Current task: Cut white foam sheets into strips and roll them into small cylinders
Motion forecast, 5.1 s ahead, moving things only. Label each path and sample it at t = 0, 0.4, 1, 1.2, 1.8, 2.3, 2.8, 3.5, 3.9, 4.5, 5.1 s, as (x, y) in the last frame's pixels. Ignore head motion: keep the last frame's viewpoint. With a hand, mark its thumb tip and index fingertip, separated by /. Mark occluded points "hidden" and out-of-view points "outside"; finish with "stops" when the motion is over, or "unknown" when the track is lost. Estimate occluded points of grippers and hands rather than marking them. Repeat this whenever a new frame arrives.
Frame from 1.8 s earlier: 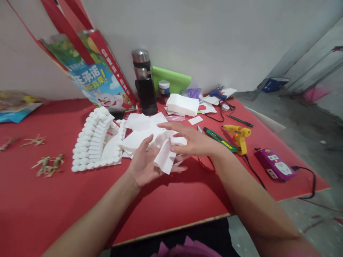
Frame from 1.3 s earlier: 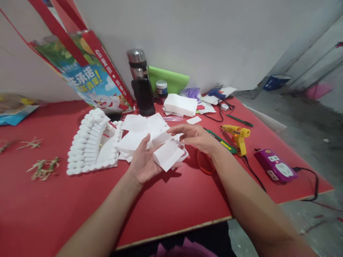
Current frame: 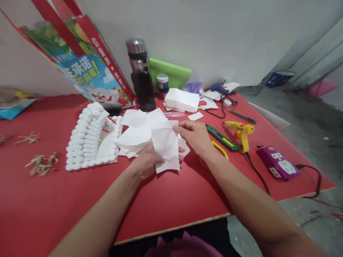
stack of white sheets: (166, 148) (146, 132) (151, 138) (152, 138) (171, 153) (176, 156) (174, 154) (174, 152) (176, 156) (178, 163) (165, 154)
white sheet: hidden (176, 146) (178, 124) (182, 119) (169, 145) (178, 153) (175, 152) hidden hidden hidden hidden
white sheet: hidden hidden hidden hidden hidden hidden hidden hidden (167, 131) (173, 127) (166, 143)
left hand: (167, 164)/(176, 143) (153, 150)/(155, 122) (156, 152)/(151, 121) (156, 153)/(157, 124) (172, 164)/(175, 142) (177, 171)/(187, 148) (175, 165)/(184, 142) (163, 140)/(186, 143) (180, 170)/(190, 158) (177, 179)/(192, 167) (159, 143)/(171, 140)
right hand: (173, 127)/(175, 130) (176, 137)/(185, 134) (187, 125)/(192, 128) (195, 117)/(201, 121) (169, 127)/(176, 133) (176, 127)/(177, 121) (178, 127)/(178, 128) (179, 126)/(179, 127) (182, 126)/(180, 125) (180, 123)/(183, 122) (176, 148)/(166, 153)

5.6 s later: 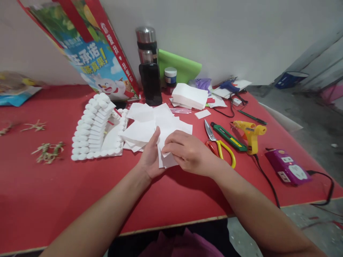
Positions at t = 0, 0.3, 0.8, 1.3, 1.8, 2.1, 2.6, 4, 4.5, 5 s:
stack of white sheets: (168, 146) (168, 144) (168, 145) (168, 144) (166, 141) (168, 138) (178, 144) (187, 172) (188, 163) (176, 149)
white sheet: hidden hidden hidden hidden hidden hidden (143, 134) (170, 131) (194, 110) (177, 143)
left hand: (161, 127)/(175, 136) (159, 125)/(185, 135) (153, 125)/(184, 134) (152, 122)/(186, 133) (150, 122)/(181, 129) (163, 129)/(182, 133) (176, 135)/(177, 134) (192, 163)/(193, 159) (191, 156)/(195, 152) (168, 134)/(182, 129)
right hand: (174, 150)/(164, 157) (175, 153)/(165, 159) (170, 155)/(170, 160) (162, 166)/(167, 162) (162, 162)/(164, 160) (164, 156)/(166, 160) (185, 121)/(186, 126) (182, 129)/(183, 117) (202, 110)/(203, 100) (181, 143)/(174, 128)

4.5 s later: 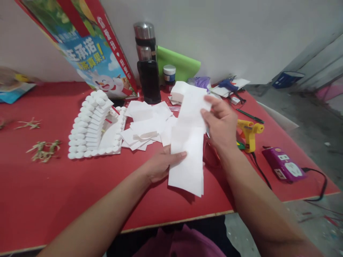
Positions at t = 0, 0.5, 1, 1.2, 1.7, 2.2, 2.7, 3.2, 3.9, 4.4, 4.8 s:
stack of white sheets: (186, 161) (175, 147) (175, 145) (176, 145) (170, 142) (183, 165) (186, 170) (189, 174) (175, 156) (177, 161) (177, 161)
white sheet: (193, 109) (176, 142) (175, 145) hidden hidden hidden hidden hidden hidden hidden hidden
white sheet: hidden hidden hidden hidden hidden hidden (167, 134) (172, 136) (213, 150) (177, 159) (177, 159)
left hand: (189, 154)/(193, 150) (167, 132)/(181, 127) (156, 126)/(176, 125) (159, 124)/(178, 125) (163, 127)/(176, 125) (182, 149)/(195, 157) (186, 156)/(197, 167) (191, 162)/(199, 170) (178, 140)/(187, 144) (171, 130)/(190, 141) (178, 133)/(191, 147)
right hand: (201, 108)/(202, 98) (180, 141)/(173, 126) (180, 142)/(172, 127) (179, 142)/(172, 127) (179, 131)/(175, 122) (166, 136)/(158, 130) (171, 134)/(166, 125) (178, 142)/(177, 132) (206, 119)/(204, 115) (175, 141)/(178, 142) (177, 140)/(181, 142)

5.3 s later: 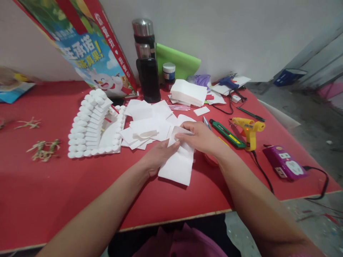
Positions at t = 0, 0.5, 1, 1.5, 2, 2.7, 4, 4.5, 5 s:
stack of white sheets: (177, 158) (171, 146) (174, 144) (170, 149) (171, 148) (175, 153) (172, 146) stops
white sheet: (185, 120) (187, 126) (191, 126) (172, 139) hidden hidden hidden hidden hidden
white sheet: hidden hidden hidden (147, 128) (147, 128) (144, 128) (170, 139) (170, 142) (171, 144)
left hand: (183, 141)/(186, 143) (171, 134)/(178, 133) (170, 133)/(174, 130) (163, 129)/(172, 134) unknown
right hand: (179, 134)/(183, 138) (191, 122)/(190, 109) (191, 121)/(187, 120) (171, 140)/(169, 141) (164, 146)/(166, 146) (159, 133)/(152, 136) (186, 148)/(175, 156) stops

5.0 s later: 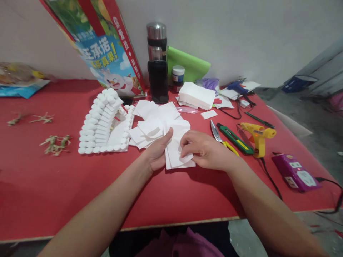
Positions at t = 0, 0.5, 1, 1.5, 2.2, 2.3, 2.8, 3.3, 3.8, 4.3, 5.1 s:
stack of white sheets: (179, 147) (178, 147) (182, 153) (182, 156) (176, 150) (173, 149) (184, 151) (183, 148) (184, 160) (184, 157) (182, 148)
white sheet: hidden hidden (153, 129) (148, 129) (174, 140) (170, 138) (185, 146) (183, 148) hidden hidden hidden
white sheet: hidden hidden hidden hidden hidden hidden (150, 129) (150, 129) (150, 129) (163, 127) (209, 111)
left hand: (174, 129)/(188, 132) (173, 132)/(186, 134) (181, 138)/(187, 138) (178, 133)/(183, 130) (174, 134)/(179, 131) (175, 135)/(181, 132) (182, 141)/(191, 140) (171, 125)/(192, 134) (185, 142)/(191, 137) (184, 143)/(188, 139) (177, 137)/(187, 138)
right hand: (193, 152)/(183, 160) (195, 157)/(183, 163) (179, 135)/(177, 140) (138, 136)/(143, 136) (180, 141)/(170, 125) (170, 148)/(164, 124) (191, 119)/(189, 113) (191, 123)/(188, 120) (162, 137)/(159, 138) (168, 118)/(160, 118) (219, 114)/(214, 108)

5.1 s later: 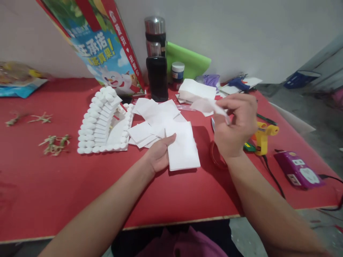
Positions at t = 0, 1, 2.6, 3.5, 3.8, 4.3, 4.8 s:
stack of white sheets: (182, 146) (175, 145) (179, 156) (179, 146) (177, 142) (180, 147) (182, 146)
white sheet: (209, 108) (176, 139) hidden hidden hidden hidden hidden
white sheet: hidden hidden (195, 117) (205, 103) (184, 138) (185, 137) (183, 143)
left hand: (177, 135)/(187, 136) (163, 124)/(184, 126) (183, 147)/(189, 146) (180, 138)/(189, 137) (172, 130)/(179, 128) (174, 129)/(186, 129) (177, 130)/(187, 131)
right hand: (219, 111)/(214, 106) (179, 150)/(173, 156) (193, 135)/(193, 130) (208, 98)/(199, 104) (188, 127)/(193, 135) (185, 129)/(192, 132) (184, 132)/(190, 135)

